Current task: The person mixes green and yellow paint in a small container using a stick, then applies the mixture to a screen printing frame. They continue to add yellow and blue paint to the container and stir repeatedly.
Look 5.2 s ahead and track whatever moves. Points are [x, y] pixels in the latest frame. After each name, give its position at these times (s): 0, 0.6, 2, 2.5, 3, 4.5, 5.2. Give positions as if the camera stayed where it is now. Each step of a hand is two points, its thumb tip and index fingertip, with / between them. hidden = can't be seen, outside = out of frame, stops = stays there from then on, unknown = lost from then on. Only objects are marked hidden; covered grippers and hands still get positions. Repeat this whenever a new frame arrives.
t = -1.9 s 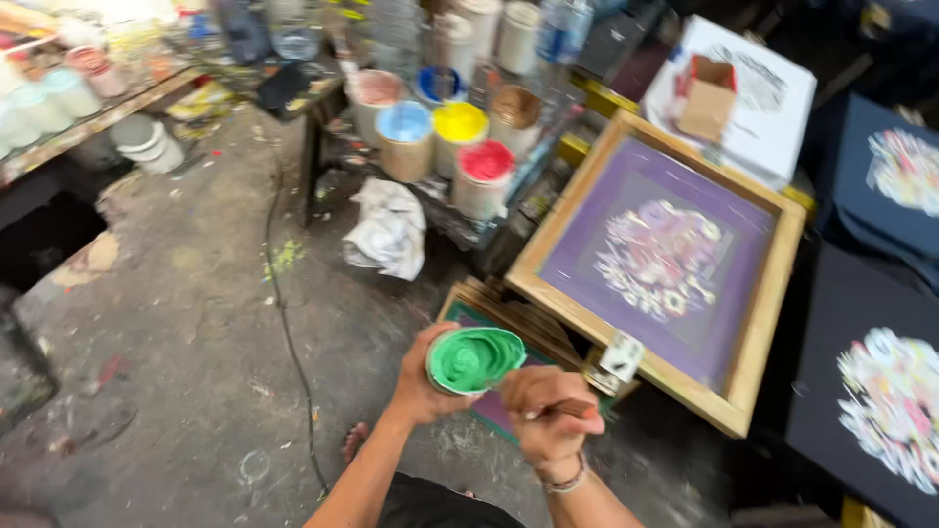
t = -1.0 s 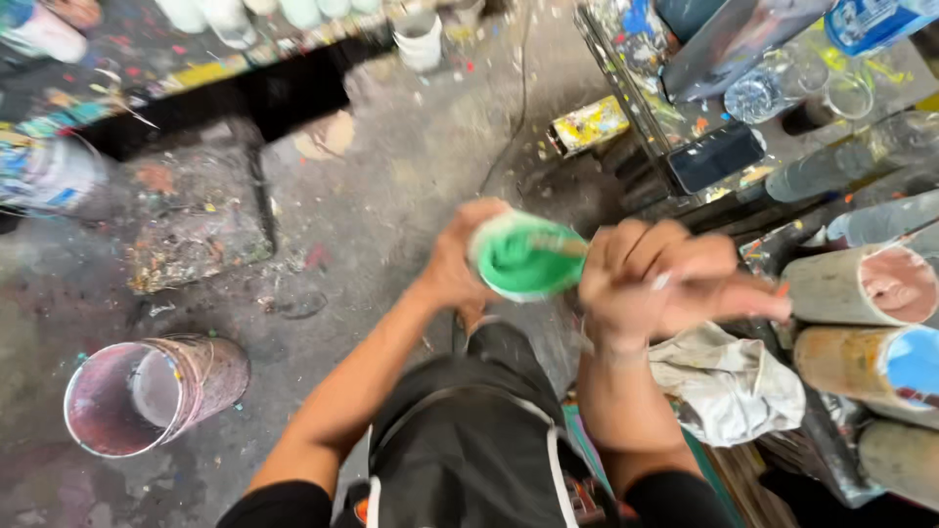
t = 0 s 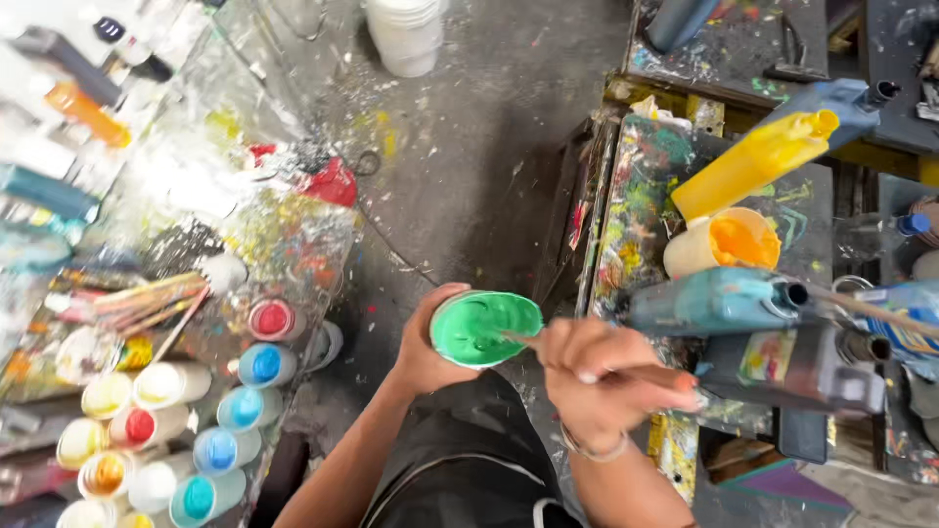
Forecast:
small cup of green paint: [484, 329] [561, 128] [695, 78] [686, 119] [716, 72] stops
paint-stained wooden stirring stick with red tip: [580, 356] [639, 13] [822, 25] [804, 84] outside stops
yellow plastic pigment jug: [751, 161] [751, 161] [738, 132] [678, 144] [679, 131] [759, 150] [790, 140]
left hand: [490, 373]/[460, 294] [552, 172]/[554, 136] [662, 101]/[704, 73] [643, 129]/[705, 109] [643, 76]/[710, 48] [642, 31]/[694, 21] [637, 34]/[684, 23]
right hand: [676, 313]/[577, 312] [685, 140]/[750, 156] [704, 128]/[760, 144] [643, 142]/[685, 179] [640, 133]/[690, 172] [727, 171]/[755, 193] [762, 164]/[795, 179]

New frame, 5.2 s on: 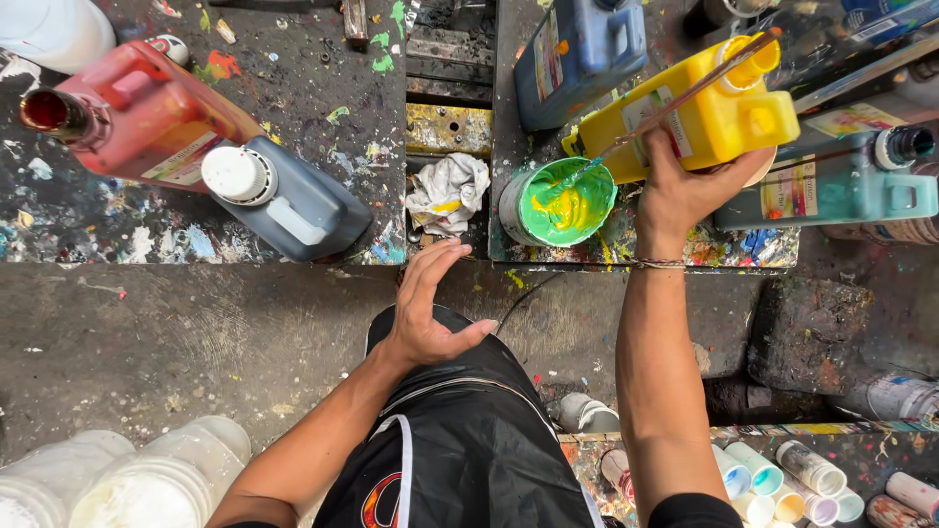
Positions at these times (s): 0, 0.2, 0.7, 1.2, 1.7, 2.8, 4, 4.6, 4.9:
paint-stained wooden stirring stick with red tip: [660, 114] [660, 114] [660, 114] [660, 114] [660, 114] [681, 215] [693, 196] [665, 215] [720, 210]
yellow plastic pigment jug: [687, 114] [684, 100] [713, 29] [705, 10] [687, 36] stops
left hand: [493, 317]/[460, 253] [495, 321]/[463, 248] [480, 316]/[447, 251] [464, 317]/[430, 254] [491, 306]/[472, 241] [559, 255]/[521, 174] [562, 256]/[520, 178] [555, 254]/[521, 182] [554, 252]/[522, 179]
right hand: [658, 126]/[755, 117] [636, 101]/[743, 93] [670, 34]/[752, 49] [652, 24]/[730, 48] [705, 132]/[785, 103] [765, 233]/[685, 208] [786, 229]/[702, 200] [748, 220]/[654, 222] [833, 222]/[733, 208]

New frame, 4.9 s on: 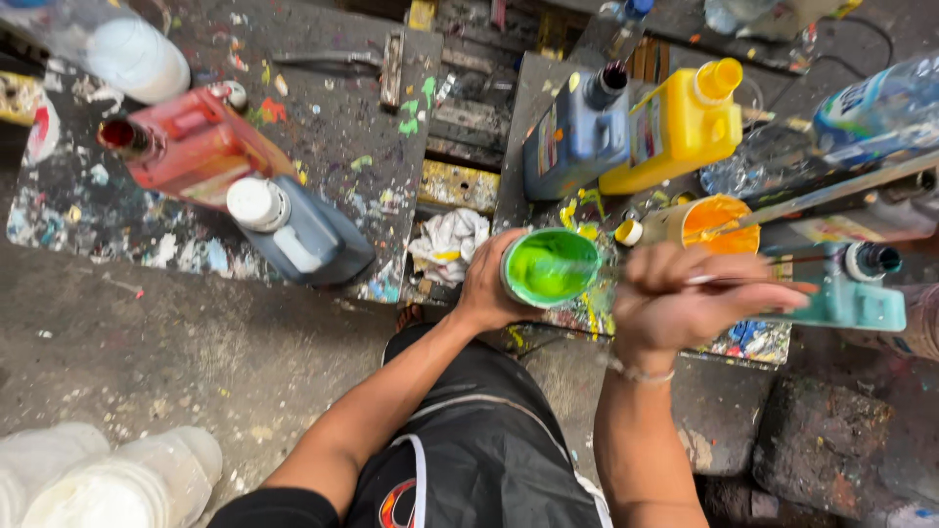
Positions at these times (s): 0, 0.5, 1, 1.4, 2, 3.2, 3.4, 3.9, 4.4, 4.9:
paint-stained wooden stirring stick with red tip: [675, 279] [691, 276] [689, 270] [656, 267] [659, 275] [674, 272] [689, 275] [692, 281] [684, 278] [661, 286]
right hand: [787, 306]/[698, 281] [807, 314]/[723, 280] [796, 315]/[718, 282] [752, 285]/[669, 269] [736, 299]/[673, 262] [775, 302]/[697, 266] [803, 326]/[725, 278] [802, 329]/[729, 283] [792, 326]/[719, 280] [750, 325]/[687, 287]

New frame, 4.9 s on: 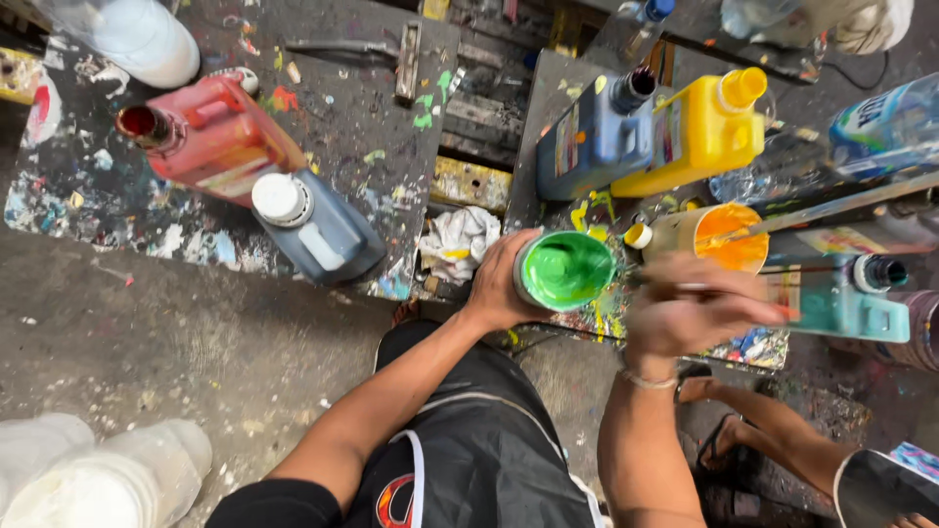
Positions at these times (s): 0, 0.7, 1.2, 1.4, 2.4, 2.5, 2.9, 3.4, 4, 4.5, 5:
small cup of green paint: [563, 271] [563, 268] [561, 265] [560, 266] [562, 269] [558, 267] [560, 263] [559, 269] [556, 270] [550, 288] [551, 298]
paint-stained wooden stirring stick with red tip: [682, 287] [685, 272] [698, 268] [699, 273] [660, 266] [634, 283] [683, 269] [708, 301] [686, 295] [752, 337] [711, 373]
left hand: [556, 309]/[532, 234] [557, 309]/[531, 231] [556, 312]/[530, 226] [554, 312]/[527, 227] [555, 306]/[531, 231] [554, 304]/[533, 230] [556, 306]/[531, 225] [557, 309]/[528, 230] [552, 312]/[532, 232] [545, 308]/[533, 253] [530, 341]/[552, 259]
right hand: [777, 331]/[710, 290] [790, 325]/[713, 277] [808, 306]/[713, 275] [798, 306]/[711, 280] [731, 274]/[655, 262] [690, 284]/[619, 284] [810, 313]/[721, 278] [833, 379]/[743, 318] [788, 334]/[719, 301] [937, 412]/[850, 359] [864, 513]/[751, 424]

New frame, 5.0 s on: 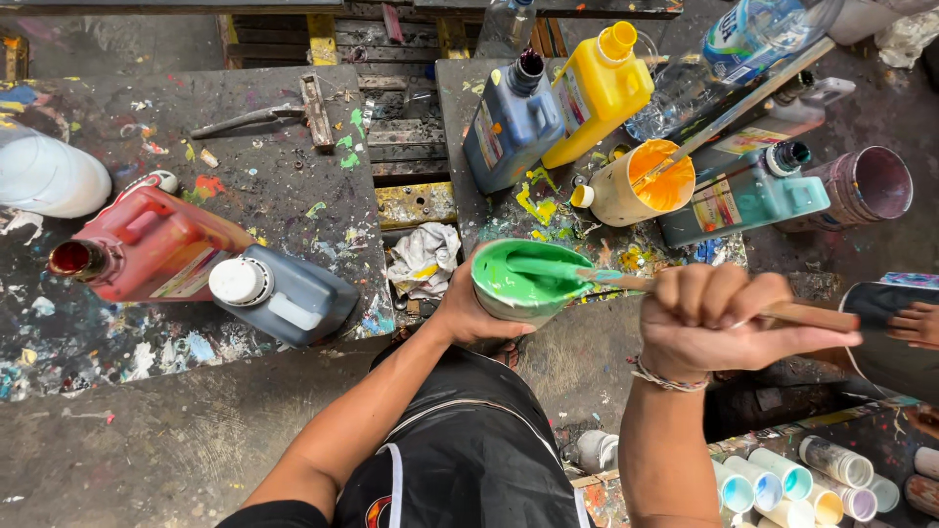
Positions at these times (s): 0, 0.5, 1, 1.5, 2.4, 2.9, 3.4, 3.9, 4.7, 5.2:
paint-stained wooden stirring stick with red tip: [682, 292] [736, 322] [605, 280] [659, 311] [579, 340] [596, 309] [607, 298] [633, 286] [644, 310] [638, 305]
left hand: [524, 327]/[515, 246] [501, 339]/[498, 255] [518, 318]/[507, 248] [520, 326]/[488, 262] [518, 318]/[500, 251] [514, 322]/[497, 252] [514, 322]/[495, 249] [513, 319]/[494, 244] [515, 321]/[493, 248] [521, 320]/[490, 254]
right hand: [839, 356]/[730, 321] [907, 372]/[887, 389] [732, 294]/[619, 316] [766, 366]/[694, 319] [657, 363]/[574, 376] [659, 319]/[580, 328] [666, 308]/[593, 312] [716, 309]/[639, 292] [717, 348]/[650, 319] [723, 344]/[655, 309]

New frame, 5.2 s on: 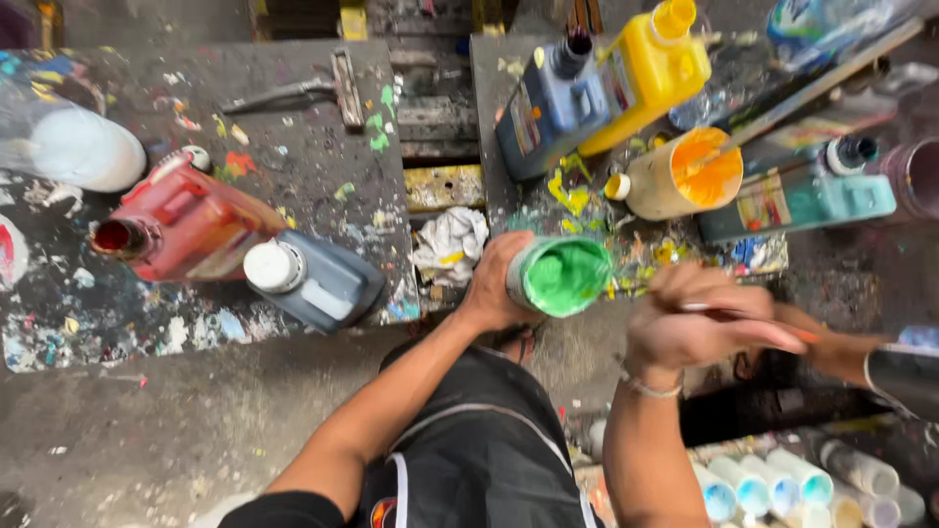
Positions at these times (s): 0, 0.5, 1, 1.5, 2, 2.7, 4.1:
small cup of green paint: [560, 276] [561, 268] [554, 264] [553, 266] [554, 266] [543, 259] [566, 257]
paint-stained wooden stirring stick with red tip: [687, 307] [689, 300] [613, 313] [685, 266] [691, 300] [635, 233] [725, 151]
teal plastic pigment jug: [797, 192] [797, 192] [797, 192] [797, 192] [797, 192] [797, 192] [688, 280]
left hand: [551, 310]/[524, 241] [565, 306]/[522, 243] [540, 310]/[535, 233] [552, 307]/[529, 233] [554, 301]/[529, 234] [565, 295]/[515, 236] [578, 293]/[529, 244]
right hand: [781, 354]/[705, 311] [789, 348]/[699, 301] [680, 327]/[596, 333] [794, 309]/[705, 275] [812, 332]/[717, 320] [782, 234]/[876, 237] [699, 324]/[707, 244]

